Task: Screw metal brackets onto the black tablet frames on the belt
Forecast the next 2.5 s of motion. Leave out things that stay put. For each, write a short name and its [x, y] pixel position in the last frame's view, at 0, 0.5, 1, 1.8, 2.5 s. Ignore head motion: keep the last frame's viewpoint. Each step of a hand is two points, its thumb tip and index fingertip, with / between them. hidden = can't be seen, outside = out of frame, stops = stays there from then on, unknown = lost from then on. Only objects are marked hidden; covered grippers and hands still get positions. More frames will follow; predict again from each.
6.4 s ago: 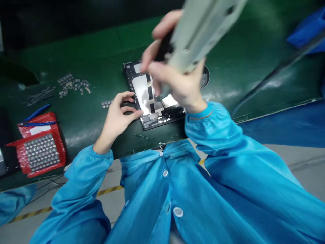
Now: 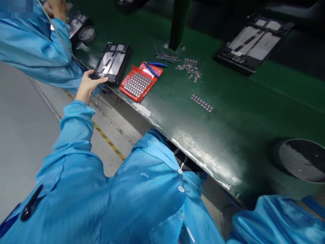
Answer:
black tablet frame: [112, 63] [108, 53] [242, 116] [252, 124] [252, 124]
strip of metal brackets: [202, 103] [202, 103] [202, 103] [210, 97] [216, 98]
left hand: [107, 70]/[104, 75] [92, 68]/[98, 65] [215, 133]/[208, 122] [209, 104]/[208, 97] [217, 105]/[217, 103]

